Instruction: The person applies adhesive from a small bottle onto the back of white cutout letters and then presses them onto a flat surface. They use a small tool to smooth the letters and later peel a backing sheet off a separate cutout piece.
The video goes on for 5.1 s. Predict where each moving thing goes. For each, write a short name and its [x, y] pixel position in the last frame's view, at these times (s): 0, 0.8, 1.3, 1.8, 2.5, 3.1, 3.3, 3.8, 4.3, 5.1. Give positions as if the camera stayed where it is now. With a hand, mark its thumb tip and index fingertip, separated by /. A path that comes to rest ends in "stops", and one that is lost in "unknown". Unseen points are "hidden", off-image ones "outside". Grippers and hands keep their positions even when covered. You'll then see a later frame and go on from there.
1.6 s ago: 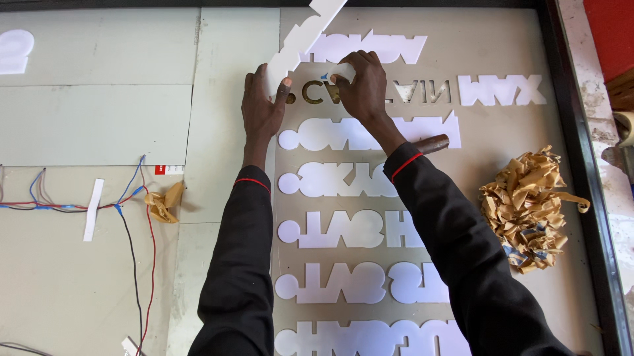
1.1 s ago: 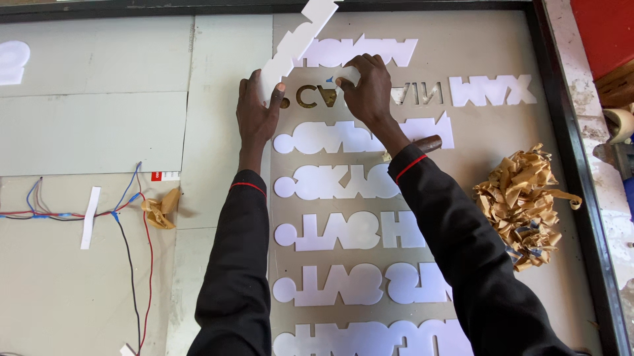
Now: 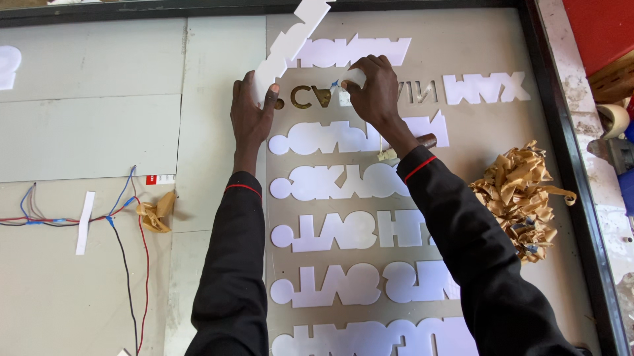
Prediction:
white CAPTAIN letter cutout: [288, 47] [289, 44] [274, 46] [271, 51] [268, 48] [265, 47] [265, 47] [264, 49] [232, 23] [384, 82]
small white glue bottle with blue tip: [353, 78] [365, 77] [328, 81] [305, 91] [299, 99] [293, 92] [299, 90] [318, 78] [331, 145] [315, 181]
left hand: [278, 82]/[257, 70] [278, 83]/[256, 70] [266, 80]/[249, 66] [268, 80]/[250, 66] [264, 78]/[247, 64] [262, 77]/[246, 63] [262, 78]/[250, 63] [261, 78]/[250, 64] [234, 79]/[240, 72] [313, 120]/[296, 74]
right hand: [340, 84]/[348, 74] [351, 80]/[360, 70] [317, 87]/[324, 77] [299, 98]/[302, 86] [289, 108]/[289, 95] [284, 99]/[288, 87] [294, 96]/[294, 86] [309, 74]/[323, 74] [322, 156]/[319, 129] [491, 77]/[481, 63]

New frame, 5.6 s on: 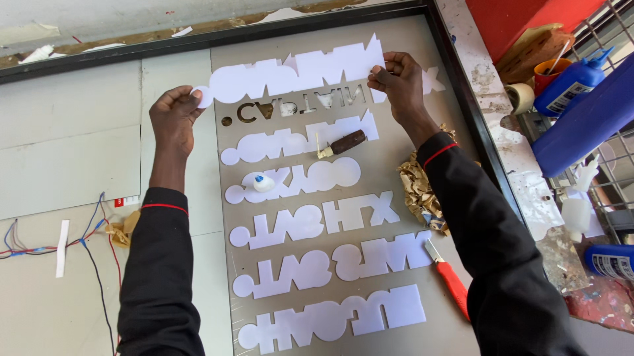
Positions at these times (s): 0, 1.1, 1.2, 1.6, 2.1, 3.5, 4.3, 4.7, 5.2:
white CAPTAIN letter cutout: [292, 76] [290, 87] [289, 89] [289, 94] [291, 97] [294, 103] stops
left hand: [203, 90]/[195, 85] [215, 112]/[208, 95] [214, 112]/[207, 96] [215, 113]/[211, 100] [220, 121]/[220, 107] [220, 128]/[223, 113] stops
right hand: [372, 65]/[380, 57] [362, 83]/[365, 71] [360, 84]/[363, 73] [359, 89]/[359, 76] [359, 92]/[361, 77] [362, 94]/[361, 81] stops

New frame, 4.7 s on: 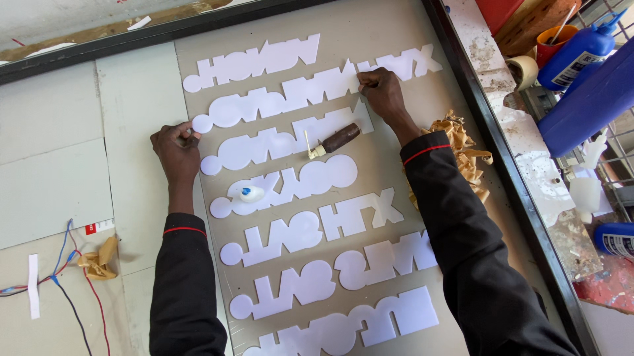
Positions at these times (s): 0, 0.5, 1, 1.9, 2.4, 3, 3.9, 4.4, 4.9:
small tool with brown wooden handle: [335, 140] [335, 140] [335, 140] [335, 140] [335, 140] [335, 140] [342, 135] [374, 93] [371, 64]
left hand: [196, 132]/[194, 120] [198, 132]/[195, 120] [197, 129]/[194, 120] [195, 132]/[192, 120] [196, 133]/[192, 118] [193, 133]/[195, 119] [194, 153]/[182, 131] [193, 150]/[185, 137] [193, 149]/[184, 137]
right hand: [354, 85]/[350, 70] [352, 83]/[349, 70] [350, 85]/[349, 71] [353, 83]/[349, 70] [354, 83]/[349, 71] [356, 84]/[349, 73] [339, 151]/[329, 135] [359, 70]/[370, 106] [359, 36]/[376, 78]

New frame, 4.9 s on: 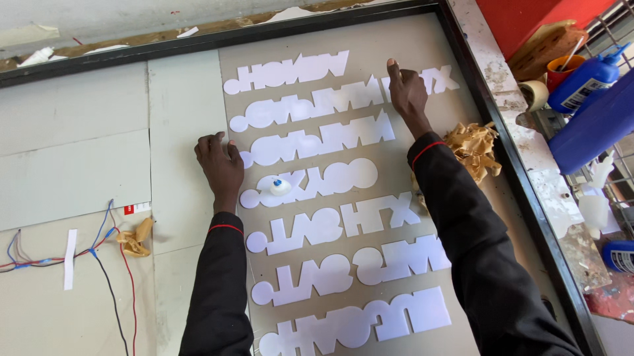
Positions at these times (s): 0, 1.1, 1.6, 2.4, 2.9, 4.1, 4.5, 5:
small tool with brown wooden handle: [397, 76] [284, 103] [248, 118] [304, 104] [346, 104] [278, 87] [329, 85] [324, 91]
left hand: [230, 143]/[223, 131] [211, 144]/[208, 132] [203, 144]/[199, 131] [215, 139]/[215, 133] [219, 141]/[218, 134] [216, 93]/[208, 66] [253, 130]/[267, 113] [247, 132]/[273, 116]
right hand: [389, 51]/[401, 89] [261, 98]/[279, 118] [223, 117]/[243, 126] [286, 103]/[307, 115] [330, 96]/[344, 113] [254, 75]/[269, 97] [315, 75]/[315, 83] [316, 85]/[312, 90]

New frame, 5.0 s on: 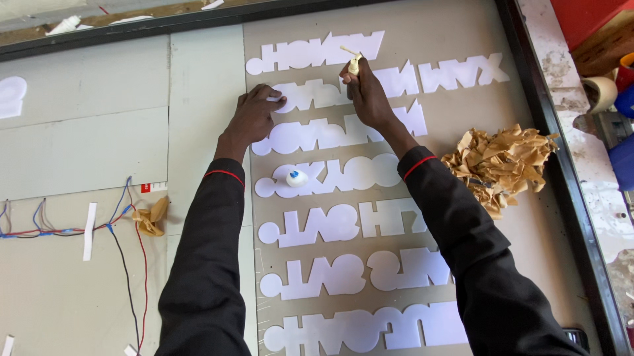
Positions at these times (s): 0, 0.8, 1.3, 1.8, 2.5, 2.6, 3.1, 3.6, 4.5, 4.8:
small tool with brown wooden handle: [354, 77] [356, 81] [356, 81] [355, 82] [376, 62] [382, 62] [383, 69] [397, 62] [426, 61] [428, 87]
left hand: [267, 117]/[295, 101] [276, 123]/[295, 98] [287, 126]/[296, 104] [308, 120]/[314, 100] [311, 119]/[318, 104] [311, 120]/[319, 104] [349, 101]/[354, 101] [368, 109]/[365, 100] [384, 108]/[385, 97] [381, 111]/[385, 97]
right hand: [344, 70]/[339, 75] [345, 72]/[339, 74] [339, 73]/[343, 67] [343, 73]/[342, 71] [361, 52]/[361, 53] [364, 56]/[365, 60] [371, 55]/[368, 56] [379, 49]/[380, 43] [405, 56]/[407, 58] [413, 75]/[425, 100]

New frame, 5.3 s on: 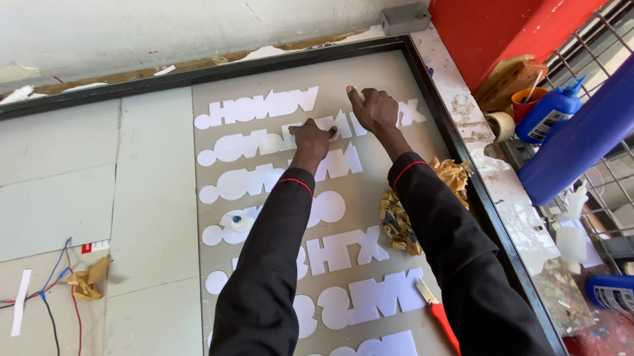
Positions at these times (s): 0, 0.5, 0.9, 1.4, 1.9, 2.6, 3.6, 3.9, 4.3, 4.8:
small tool with brown wooden handle: [361, 98] [343, 100] [321, 99] [274, 116] [222, 132] [209, 140] [335, 109] [335, 109] [336, 112] [338, 113]
left hand: [323, 150]/[337, 132] [327, 150]/[338, 130] [327, 147]/[338, 130] [328, 155]/[326, 144] [187, 160]/[196, 147] [193, 177]/[202, 152] [213, 176]/[220, 155] [232, 171]/[246, 149] [234, 168]/[250, 153] [239, 167]/[250, 152]
right hand: [344, 85]/[358, 108] [325, 95]/[340, 105] [301, 95]/[322, 106] [253, 115]/[274, 119] [197, 133]/[223, 143] [186, 154]/[207, 147] [317, 104]/[320, 107] stops

